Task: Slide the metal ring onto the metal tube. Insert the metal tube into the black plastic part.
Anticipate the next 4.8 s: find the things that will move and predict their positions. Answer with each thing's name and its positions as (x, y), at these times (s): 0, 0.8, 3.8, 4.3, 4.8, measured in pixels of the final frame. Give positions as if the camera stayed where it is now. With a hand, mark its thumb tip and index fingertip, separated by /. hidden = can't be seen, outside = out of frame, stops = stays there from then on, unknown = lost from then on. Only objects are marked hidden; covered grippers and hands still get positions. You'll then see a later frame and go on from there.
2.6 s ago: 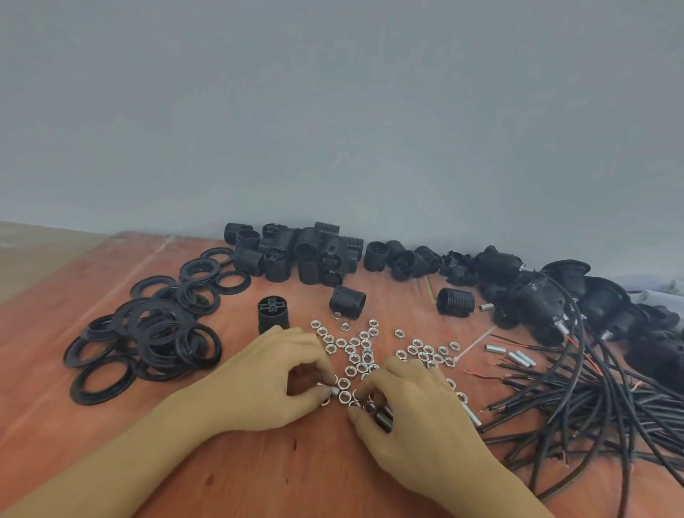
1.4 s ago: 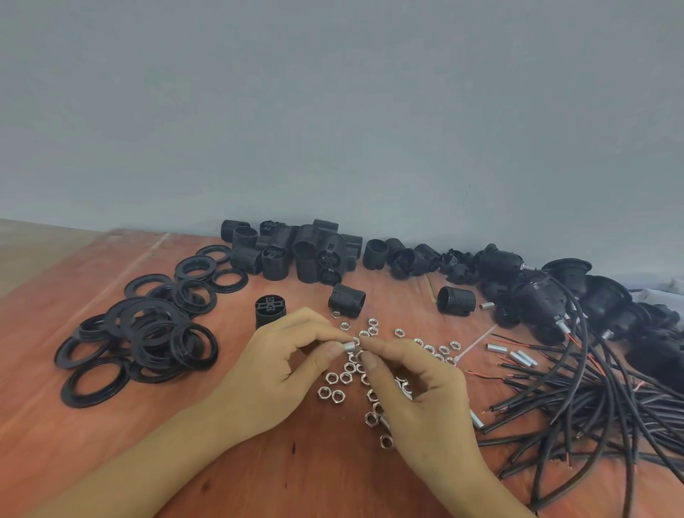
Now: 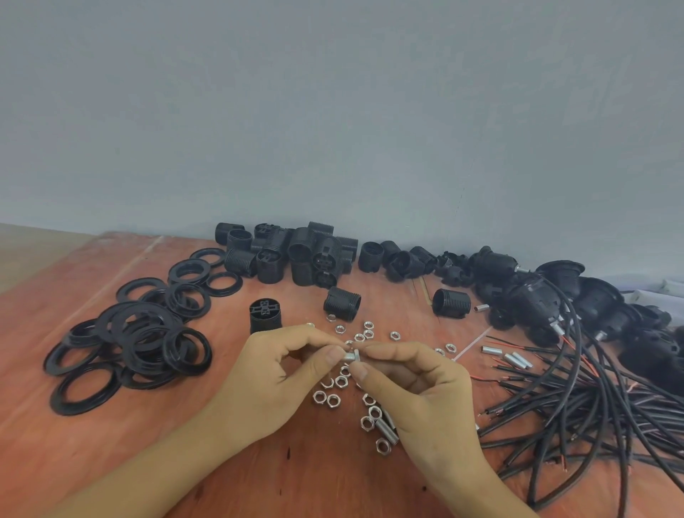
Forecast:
short threaded metal tube: (349, 357) (347, 356) hidden hidden (326, 357)
metal ring nut: (357, 356) (360, 356) hidden hidden (336, 355)
right hand: (356, 378)/(360, 353) (355, 367)/(367, 346) (351, 448)/(365, 414) (393, 357)/(394, 360) (344, 317)/(351, 285)

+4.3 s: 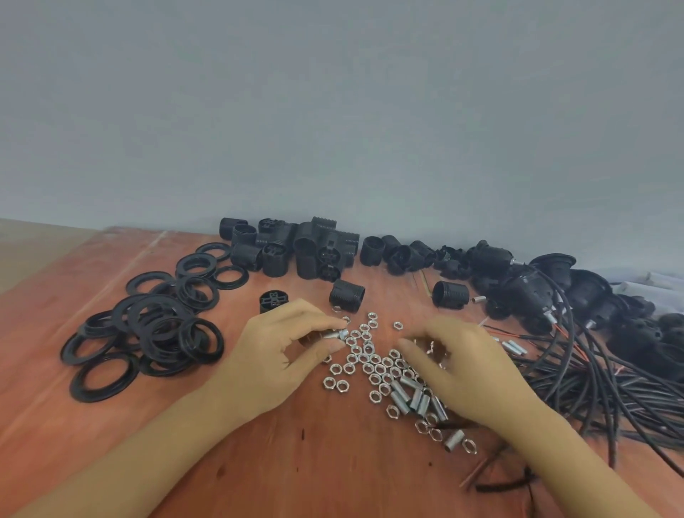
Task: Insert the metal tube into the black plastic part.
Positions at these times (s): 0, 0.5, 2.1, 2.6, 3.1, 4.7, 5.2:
short threaded metal tube: hidden (337, 344) hidden (337, 351) (349, 344) (355, 337) (355, 347)
metal ring nut: hidden (347, 342) hidden (348, 350) (359, 340) (361, 337) (362, 347)
black plastic socket cap: hidden hidden hidden hidden (346, 376) (374, 341) (376, 356)
right hand: (400, 344)/(400, 347) (350, 308)/(356, 278) (511, 320)/(509, 306) (487, 293)/(493, 292) (367, 346)/(368, 343) (373, 370)/(378, 320) (385, 336)/(373, 351)

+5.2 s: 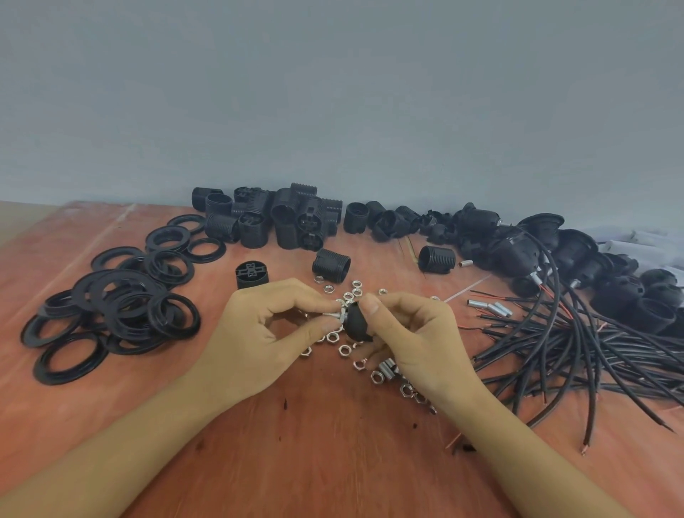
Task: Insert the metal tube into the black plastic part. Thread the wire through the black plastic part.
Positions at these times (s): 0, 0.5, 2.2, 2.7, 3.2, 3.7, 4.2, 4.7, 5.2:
short threaded metal tube: (337, 315) (326, 302) hidden hidden (325, 301) (341, 333) (274, 264) (290, 271) (304, 278)
metal ring nut: (343, 315) (332, 301) hidden hidden (328, 302) hidden hidden hidden hidden
black plastic socket cap: (357, 323) (345, 300) (359, 315) (349, 308) (341, 303) (358, 346) (292, 249) (316, 267) (321, 272)
black two-core wire: hidden hidden hidden hidden (481, 314) (410, 353) (434, 245) (492, 247) (491, 247)
left hand: (330, 321)/(333, 306) (329, 302)/(331, 295) unknown
right hand: (365, 301)/(353, 318) (362, 301)/(369, 266) (347, 324)/(345, 320) (476, 321)/(467, 321) (459, 305)/(460, 307) (372, 333)/(345, 324) (426, 255)/(418, 271) (501, 220)/(460, 247) (491, 222)/(449, 251)

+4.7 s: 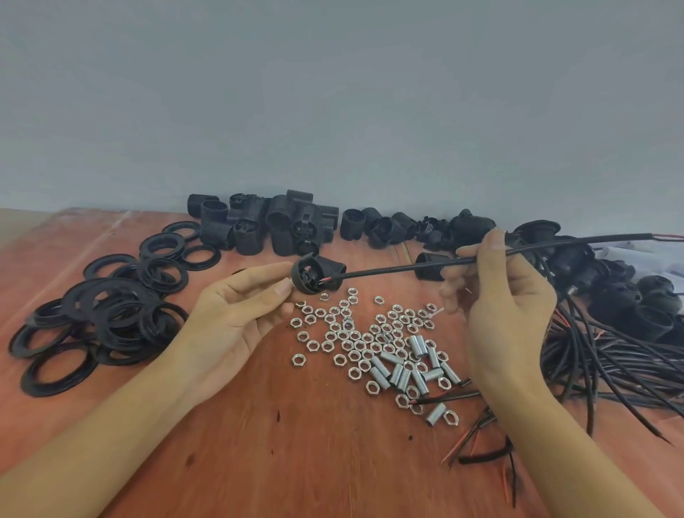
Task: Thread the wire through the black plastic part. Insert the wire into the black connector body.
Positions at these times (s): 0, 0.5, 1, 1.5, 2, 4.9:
short threaded metal tube: (283, 280) (297, 287) (304, 291) (296, 290) hidden (326, 352)
black plastic socket cap: (309, 276) (314, 281) (319, 291) (314, 287) (311, 281) (343, 337)
black two-core wire: (486, 256) (485, 256) (490, 261) (492, 261) (507, 263) (329, 353)
left hand: (286, 292)/(301, 267) (290, 298)/(304, 274) (298, 301)/(304, 281) (290, 294)/(309, 284) (288, 292)/(307, 277) (329, 368)/(347, 325)
right hand: (495, 229)/(454, 256) (485, 231)/(443, 260) (473, 238)/(445, 280) (483, 238)/(444, 266) (495, 239)/(449, 264) (416, 272)/(390, 297)

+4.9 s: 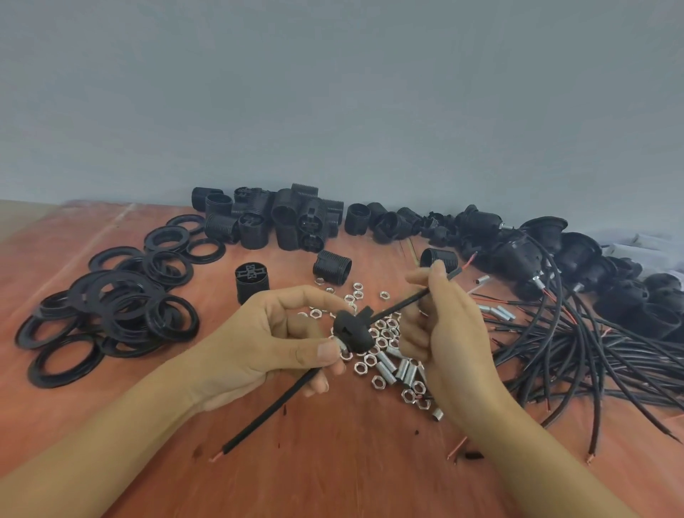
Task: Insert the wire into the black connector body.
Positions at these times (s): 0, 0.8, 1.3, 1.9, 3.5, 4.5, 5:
short threaded metal tube: (336, 346) (327, 362) (303, 376) hidden hidden hidden hidden
black plastic socket cap: (353, 331) (342, 335) (324, 358) (293, 330) (274, 316) hidden hidden
black two-core wire: (337, 347) (290, 423) (263, 430) (233, 435) (216, 442) hidden hidden
black cylindrical socket body: (331, 267) (331, 267) (331, 267) (331, 267) (404, 292) hidden hidden
left hand: (339, 362)/(356, 319) (348, 345)/(340, 330) (347, 324)/(342, 343) (341, 320)/(327, 338) (330, 300)/(322, 313) unknown
right hand: (424, 267)/(397, 292) (379, 289)/(360, 311) (356, 300)/(335, 310) (341, 307)/(339, 327) (402, 250)/(374, 267) unknown

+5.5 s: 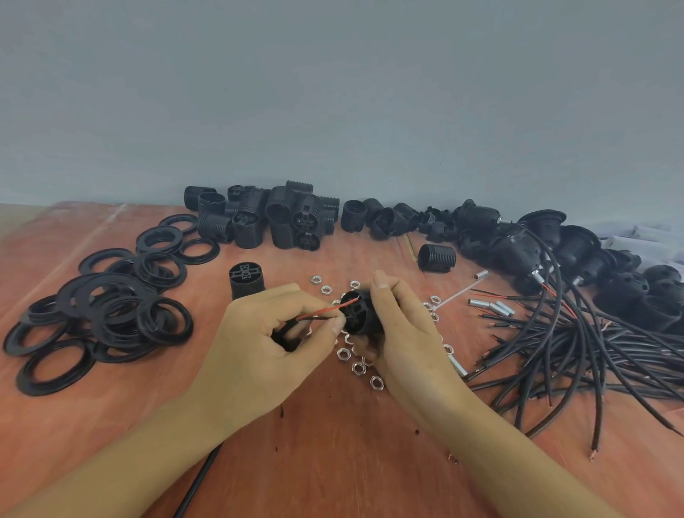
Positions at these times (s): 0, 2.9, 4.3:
black plastic socket cap: (285, 339) (282, 352) (285, 337)
black two-core wire: (207, 466) (336, 327) (310, 317)
black cylindrical socket body: (361, 312) (471, 252) (474, 267)
black cylindrical socket body: (307, 221) (307, 221) (391, 296)
left hand: (349, 317)/(338, 322) (323, 319)/(336, 303) (327, 317)/(339, 315)
right hand: (369, 267)/(347, 292) (452, 251)/(455, 217) (378, 297)/(371, 276)

